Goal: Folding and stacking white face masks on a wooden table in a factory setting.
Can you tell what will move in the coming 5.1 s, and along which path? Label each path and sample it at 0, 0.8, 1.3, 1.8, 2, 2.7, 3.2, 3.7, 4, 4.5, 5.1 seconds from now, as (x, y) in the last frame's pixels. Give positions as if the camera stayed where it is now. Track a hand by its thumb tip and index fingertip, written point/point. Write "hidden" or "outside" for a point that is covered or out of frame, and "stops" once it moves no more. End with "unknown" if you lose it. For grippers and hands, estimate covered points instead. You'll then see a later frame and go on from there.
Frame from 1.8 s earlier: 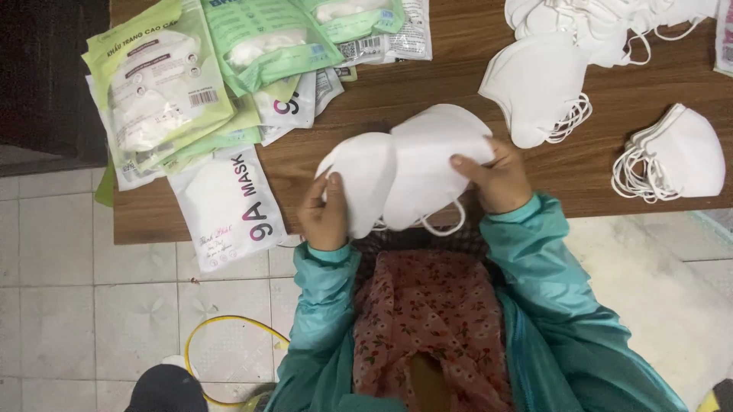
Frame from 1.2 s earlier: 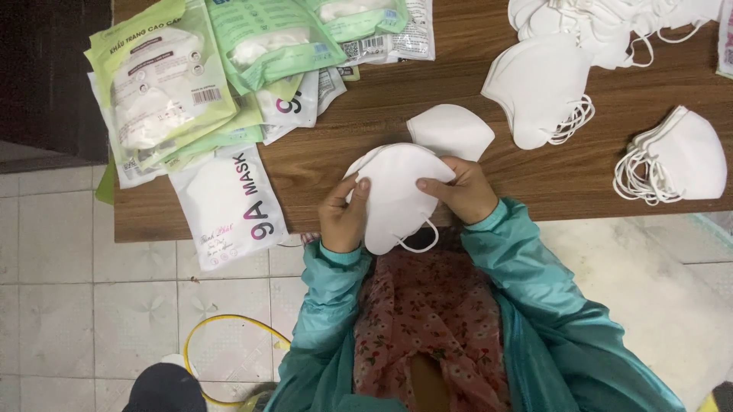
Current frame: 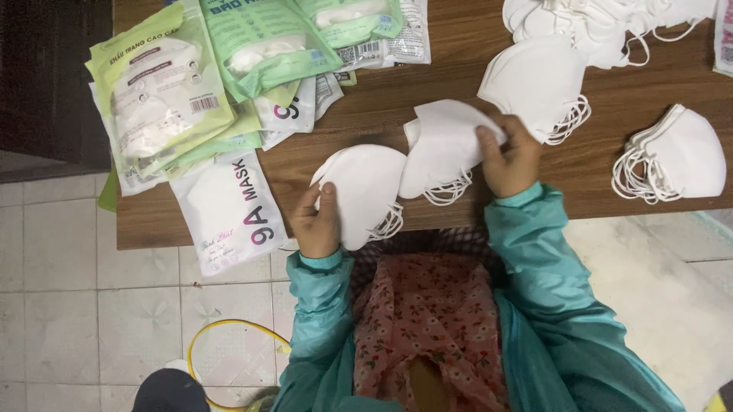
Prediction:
stack of white folded masks: (360, 192) (381, 196) (382, 199) (347, 187) (348, 187) (377, 188) (418, 167) (430, 145) (353, 158) (327, 178) (365, 180)
white folded mask: (449, 144) (397, 190) (390, 199) hidden hidden hidden hidden hidden hidden hidden hidden
white folded mask: hidden (446, 130) (446, 130) (436, 150) (433, 152) (512, 113) (504, 114) (509, 112) (515, 108) (515, 108) hidden
white folded mask: hidden hidden hidden hidden hidden hidden hidden hidden (422, 137) (404, 144) (486, 100)
left hand: (327, 188)/(325, 181) (347, 188)/(345, 180) (356, 192)/(355, 183) (312, 188)/(310, 182) (313, 187)/(311, 181) (345, 185)/(342, 180) (387, 156)/(383, 149) (403, 134)/(402, 129) (306, 158)/(315, 157) (305, 180)/(287, 158) (338, 184)/(337, 166)
right hand: (480, 130)/(485, 123) (432, 160)/(434, 159) (414, 174)/(415, 173) (452, 154)/(483, 117) (449, 157)/(469, 134) (541, 105)/(562, 62) (546, 82)/(545, 73) (525, 98)/(533, 85) (447, 132)/(462, 114) (415, 148)/(434, 103) (519, 101)/(536, 58)

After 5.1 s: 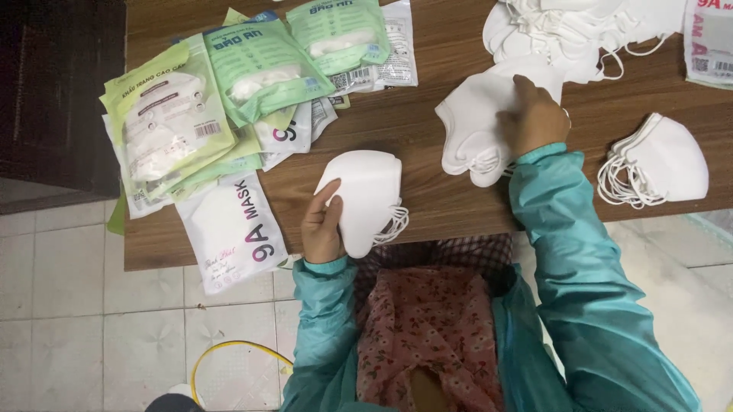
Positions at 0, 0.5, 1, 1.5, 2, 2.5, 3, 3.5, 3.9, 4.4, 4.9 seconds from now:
stack of white folded masks: (363, 197) (368, 195) (389, 203) (387, 202) (387, 202) (382, 202) (384, 203) (390, 202) (386, 198) (381, 197) (382, 203)
white folded mask: (475, 118) (462, 122) (400, 201) hidden hidden hidden hidden hidden hidden hidden hidden
white folded mask: hidden hidden (474, 120) (474, 120) (474, 120) (472, 123) (406, 190) (398, 201) hidden hidden hidden
white folded mask: hidden hidden hidden hidden hidden hidden (472, 115) (472, 115) (472, 115) (477, 112) (404, 192)
left hand: (337, 201)/(336, 184) (345, 192)/(346, 179) (359, 194)/(364, 190) (354, 197)/(357, 191) (354, 197)/(357, 191) (348, 195)/(353, 190) (354, 193)/(357, 187) (358, 195)/(364, 191) (353, 198)/(356, 192) (351, 198)/(352, 193) (356, 195)/(361, 190)
right hand: (507, 118)/(518, 77) (501, 105)/(502, 97) (428, 173)/(428, 162) (490, 128)/(514, 80) (489, 131)/(514, 76) (506, 103)/(507, 96) (438, 154)/(440, 145) (423, 165)/(424, 158) (491, 123)/(517, 75) (512, 95)/(516, 86) (431, 157)/(436, 148)

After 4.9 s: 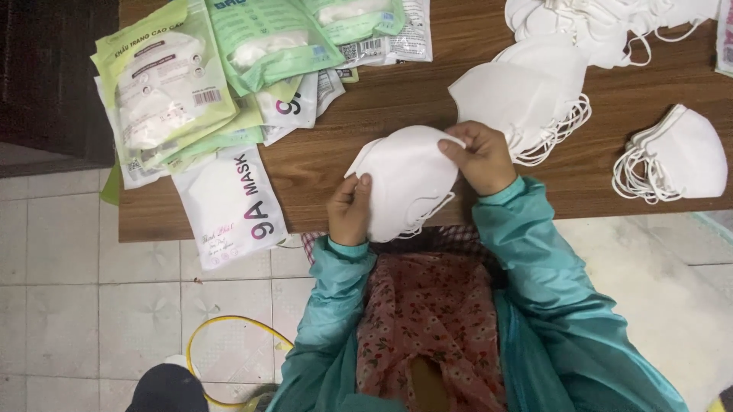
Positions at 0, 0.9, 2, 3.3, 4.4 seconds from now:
white folded mask: (493, 97) (493, 97) (443, 146) hidden hidden
white folded mask: hidden hidden (490, 82) (482, 102) (408, 180)
right hand: (442, 143)/(447, 134) (509, 110)/(536, 60) (490, 111)/(491, 103) (503, 104)/(529, 60) (448, 150)/(453, 144)

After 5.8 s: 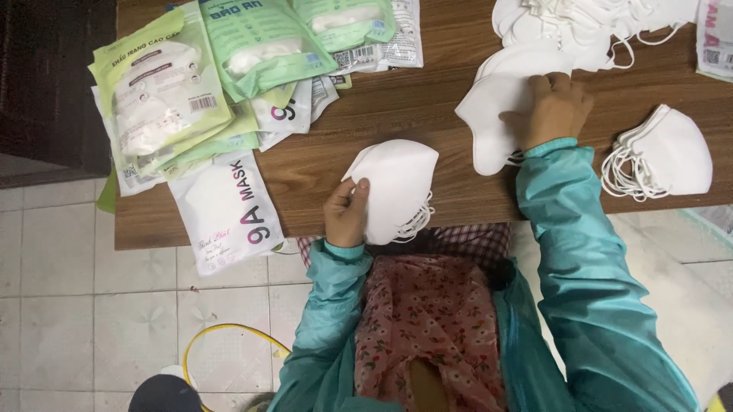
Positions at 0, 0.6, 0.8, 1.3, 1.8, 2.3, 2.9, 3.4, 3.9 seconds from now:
stack of white folded masks: (394, 189) (393, 188) (383, 189) (400, 190) (400, 182) (421, 163) (466, 131) (459, 149) (403, 178)
white folded mask: (496, 117) (488, 126) (445, 162) (408, 185) hidden hidden hidden hidden hidden
white folded mask: hidden hidden (499, 112) (499, 112) (499, 112) (503, 117) (636, 115) (515, 146) hidden
left hand: (364, 186)/(365, 178) (364, 185)/(365, 179) (365, 179)/(368, 173) (375, 180)/(376, 174) (370, 180)/(371, 172) (389, 155)/(391, 149) (453, 107)/(444, 106) (419, 138)/(428, 128) (376, 177)/(342, 151)
right hand: (508, 115)/(533, 79) (513, 109)/(530, 84) (468, 142)/(483, 114) (420, 165)/(432, 144) (500, 111)/(536, 67) (508, 110)/(520, 93) (571, 100)/(617, 76) (482, 134)/(533, 95) (449, 153)/(474, 115)

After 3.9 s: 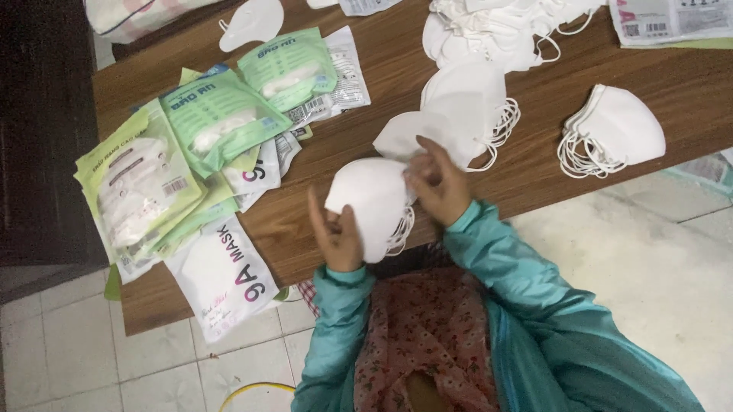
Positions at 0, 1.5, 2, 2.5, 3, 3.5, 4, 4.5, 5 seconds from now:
white folded mask: hidden (411, 144) (411, 144) (411, 144) (410, 151) (407, 181) (374, 216) hidden hidden
left hand: (345, 210)/(309, 194) (334, 205)/(342, 196) (338, 206)/(343, 200) (333, 207)/(342, 203) (333, 207)/(342, 202) (340, 209)/(343, 203) (344, 210)/(350, 201) (329, 209)/(337, 200) (330, 208)/(338, 201)
right hand: (405, 175)/(417, 137) (407, 165)/(400, 165) (423, 147)/(441, 111) (423, 151)/(438, 122) (431, 141)/(439, 112) (427, 151)/(432, 134) (384, 186)/(384, 177) (430, 150)/(442, 115) (439, 130)/(441, 125)

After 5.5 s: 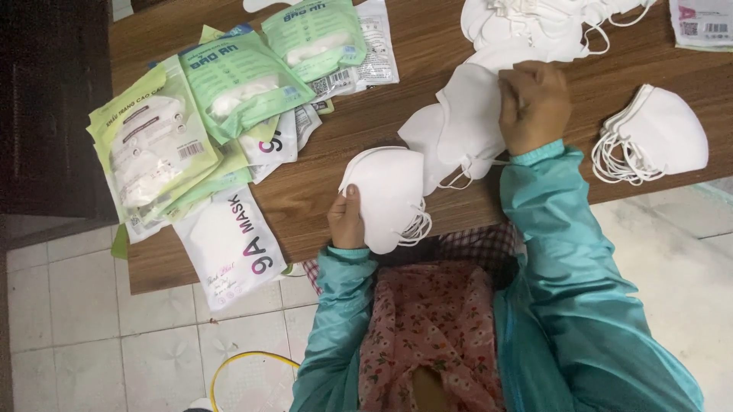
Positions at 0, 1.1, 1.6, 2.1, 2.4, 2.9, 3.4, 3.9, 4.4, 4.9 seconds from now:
white folded mask: (471, 117) (467, 113) (467, 113) (465, 112) (465, 117) (391, 186) (397, 189) (389, 196) hidden hidden
left hand: (351, 190)/(361, 185) (349, 192)/(357, 185) (371, 194)/(349, 172) (369, 194)/(365, 184) (358, 191)/(349, 177) (361, 194)/(363, 183) (343, 190)/(359, 180) (361, 189)/(352, 175) (348, 191)/(350, 183) (351, 191)/(353, 183)
right hand: (507, 83)/(502, 75) (461, 128)/(480, 98) (461, 132)/(489, 93) (462, 131)/(490, 102) (478, 107)/(487, 96) (394, 204)/(402, 154) (406, 190)/(405, 147) (408, 199)/(409, 152) (443, 142)/(448, 116) (458, 131)/(472, 123)

